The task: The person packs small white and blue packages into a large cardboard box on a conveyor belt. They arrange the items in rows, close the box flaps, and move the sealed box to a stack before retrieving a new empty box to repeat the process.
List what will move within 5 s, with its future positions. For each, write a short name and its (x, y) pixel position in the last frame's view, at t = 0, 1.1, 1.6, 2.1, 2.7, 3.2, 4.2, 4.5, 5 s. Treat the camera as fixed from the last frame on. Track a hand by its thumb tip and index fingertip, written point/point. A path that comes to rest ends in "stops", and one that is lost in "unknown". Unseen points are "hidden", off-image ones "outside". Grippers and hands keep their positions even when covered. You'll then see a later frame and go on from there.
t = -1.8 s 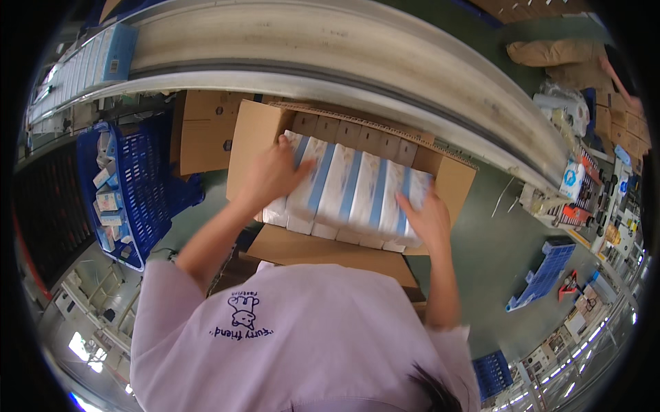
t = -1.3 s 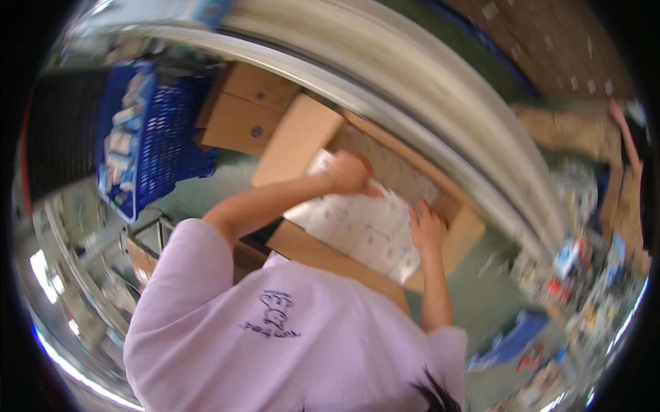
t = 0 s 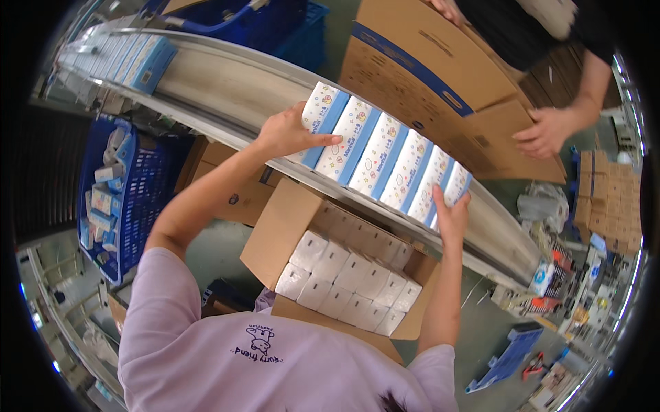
large brown cardboard box: (349, 270) (349, 270) (352, 274) (350, 273) (350, 269) (370, 278) (485, 338) (507, 319) (543, 287)
row of white and blue tissue packs: (384, 157) (390, 256) (374, 242) (374, 242) hidden hidden hidden hidden hidden
left hand: (339, 141)/(309, 110) (364, 249)/(322, 195) (321, 217)/(297, 183) (346, 263)/(344, 232) (326, 278)/(339, 266) (334, 244)/(343, 248) (524, 319)/(512, 309) (540, 297)/(528, 290) (540, 277)/(529, 276)
right hand: (442, 186)/(457, 186) (404, 265)/(454, 273) (448, 309)/(439, 307) (355, 353)/(369, 316) (408, 275)/(415, 273) (443, 291)/(429, 284) (468, 378)/(463, 371) (501, 356)/(495, 350) (566, 283)/(559, 287)

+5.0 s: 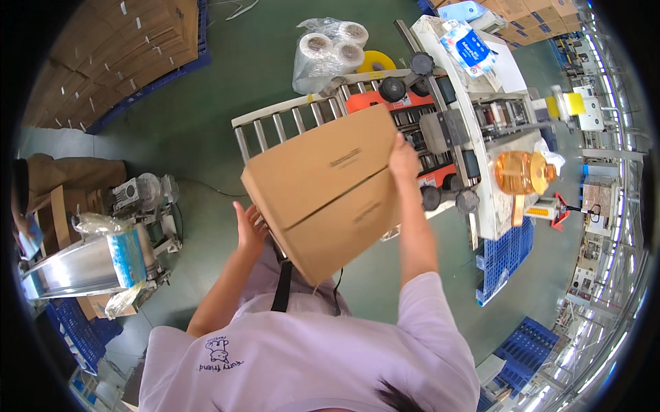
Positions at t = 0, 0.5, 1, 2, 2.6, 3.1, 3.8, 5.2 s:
large brown cardboard box: (328, 191) (368, 158) (390, 149) hidden hidden hidden hidden hidden
large brown cardboard box: hidden hidden hidden outside outside outside hidden (61, 349)
left hand: (245, 202)/(251, 206) (334, 166)/(300, 146) (241, 246)/(239, 242) (275, 353)/(277, 351) (225, 387)/(224, 398) outside (96, 396)/(92, 395) (75, 317)/(74, 313)
right hand: (399, 138)/(399, 153) (364, 145)/(385, 122) (376, 152)/(391, 126) (250, 293)/(242, 287) (203, 297)/(206, 289) (141, 307)/(141, 301) (83, 366)/(78, 361) (92, 372)/(90, 362)

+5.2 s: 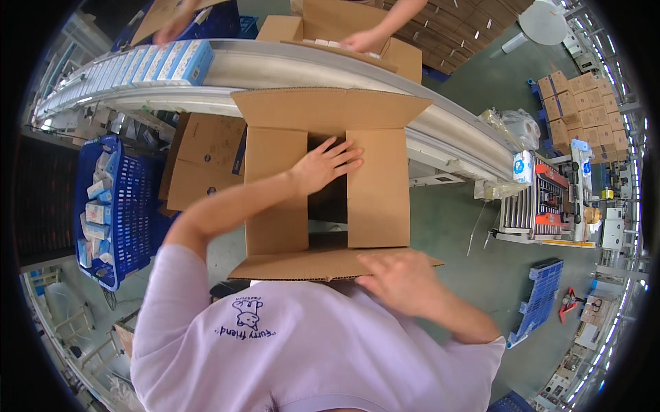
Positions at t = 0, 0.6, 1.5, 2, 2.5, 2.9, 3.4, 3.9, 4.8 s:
large brown cardboard box: (328, 185) (271, 175) (327, 188) (334, 178) (324, 189) (322, 177) stops
left hand: (337, 172)/(357, 164) (225, 149)/(221, 126) (230, 153)/(236, 148) (263, 187)/(268, 162) (261, 200)/(262, 164) (256, 198)/(255, 160) (254, 210)/(258, 180) (263, 194)/(259, 179) (260, 194)/(257, 180)
right hand: (364, 285)/(369, 262) (344, 201)/(350, 184) (409, 211)/(425, 206) (387, 191)/(394, 190) (396, 206)/(401, 204) (362, 194)/(374, 186) (369, 197)/(374, 190) (384, 193)/(392, 178) (383, 193)/(392, 180)

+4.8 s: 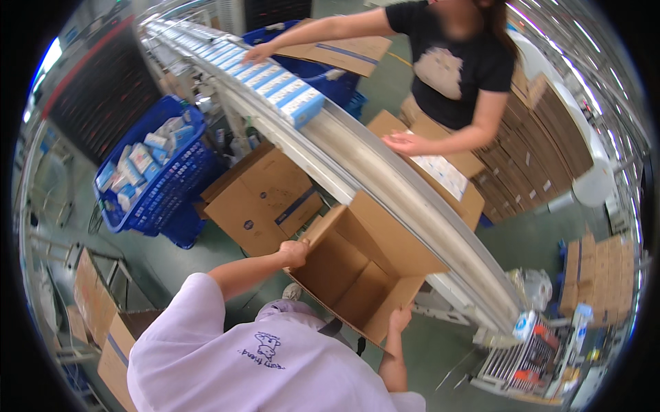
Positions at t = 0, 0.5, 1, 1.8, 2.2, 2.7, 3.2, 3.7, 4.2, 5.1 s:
large brown cardboard box: (359, 270) (356, 271) (354, 272) (354, 274) (352, 276) (353, 275) (356, 273) (345, 273) stops
row of white and blue tissue packs: hidden hidden hidden (264, 81) (264, 81) (264, 81) (264, 81) (293, 119) (385, 188) (320, 300)
left hand: (299, 260)/(302, 246) (299, 259)/(300, 242) (300, 260)/(299, 243) (301, 260)/(300, 242) (300, 261)/(297, 242) (289, 270)/(299, 249) (291, 276)/(290, 254) (267, 92)/(259, 83) (356, 165)/(337, 141) (322, 283)/(308, 275)
right hand: (399, 306)/(412, 298) (397, 306)/(411, 298) (397, 306)/(411, 298) (398, 305)/(411, 298) (397, 307)/(411, 299) (392, 306)/(406, 300) (415, 281)/(428, 267) (415, 218)/(413, 215) (426, 210)/(437, 215) (348, 306)/(351, 315)

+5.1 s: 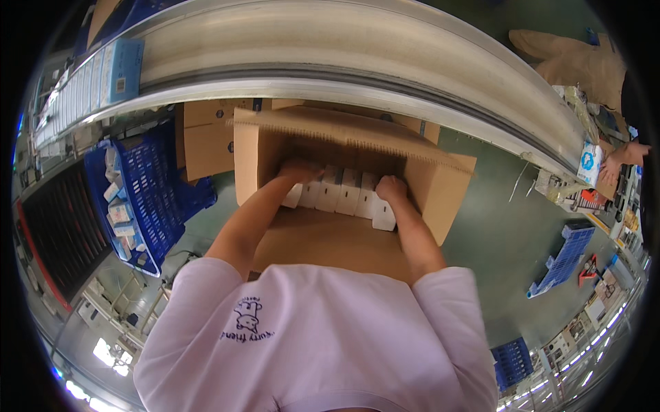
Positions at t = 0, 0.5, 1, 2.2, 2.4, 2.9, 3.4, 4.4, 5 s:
row of white and blue tissue packs: (101, 77) (101, 77) (166, 54) (349, 178) (350, 165) (348, 165) (336, 163) stops
row of white and blue tissue packs: hidden hidden (90, 88) (90, 88) (90, 88) (90, 88) (164, 59) (350, 108) (353, 142)
left hand: (328, 176)/(311, 171) (318, 185)/(321, 170) (99, 85)/(85, 91) (319, 176)/(280, 150) (321, 169)/(298, 134) (322, 181)/(332, 146) (93, 93)/(81, 99) (230, 174)/(174, 88) (316, 173)/(318, 122)
right hand: (373, 181)/(383, 187) (387, 212)/(389, 186) (380, 32)/(382, 26) (379, 179)/(412, 170) (374, 172)/(401, 151) (369, 181)/(365, 134) (362, 44)/(365, 41) (465, 181)/(553, 179) (382, 172)/(405, 126)

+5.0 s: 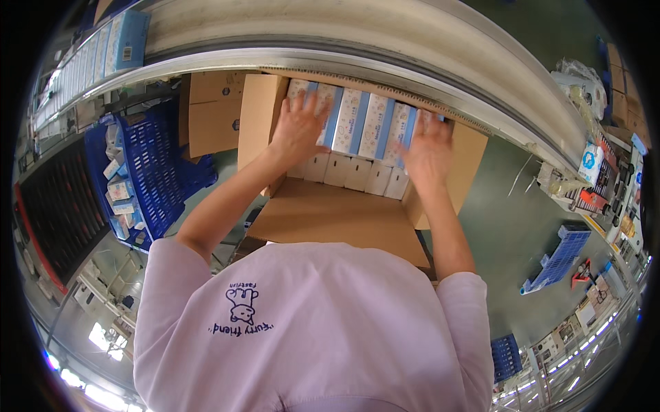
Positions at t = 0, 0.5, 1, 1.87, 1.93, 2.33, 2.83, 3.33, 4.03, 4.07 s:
row of white and blue tissue packs: (363, 124) (363, 119) (353, 110) (359, 108) stops
row of white and blue tissue packs: (105, 49) (105, 49) (105, 49) outside outside outside (358, 134) (343, 190) (334, 195) (334, 195)
row of white and blue tissue packs: hidden hidden hidden (88, 66) (88, 66) (88, 66) (88, 66) (88, 66) (88, 66) (153, 25)
left hand: (326, 150)/(332, 100) (336, 124)/(314, 105) (310, 130)/(310, 105) (169, 6)/(153, 18) outside outside (274, 154)/(219, 82) (326, 163)/(303, 161) (138, 90)/(132, 86) (128, 82)/(121, 78)
right hand: (392, 154)/(417, 111) (389, 142)/(418, 131) (364, 133)/(371, 108) (386, 14)/(398, 6) (393, 11)/(414, 4) (433, 24)/(448, 25) (463, 199)/(541, 189) (383, 179)/(402, 174) outside (215, 5)/outside

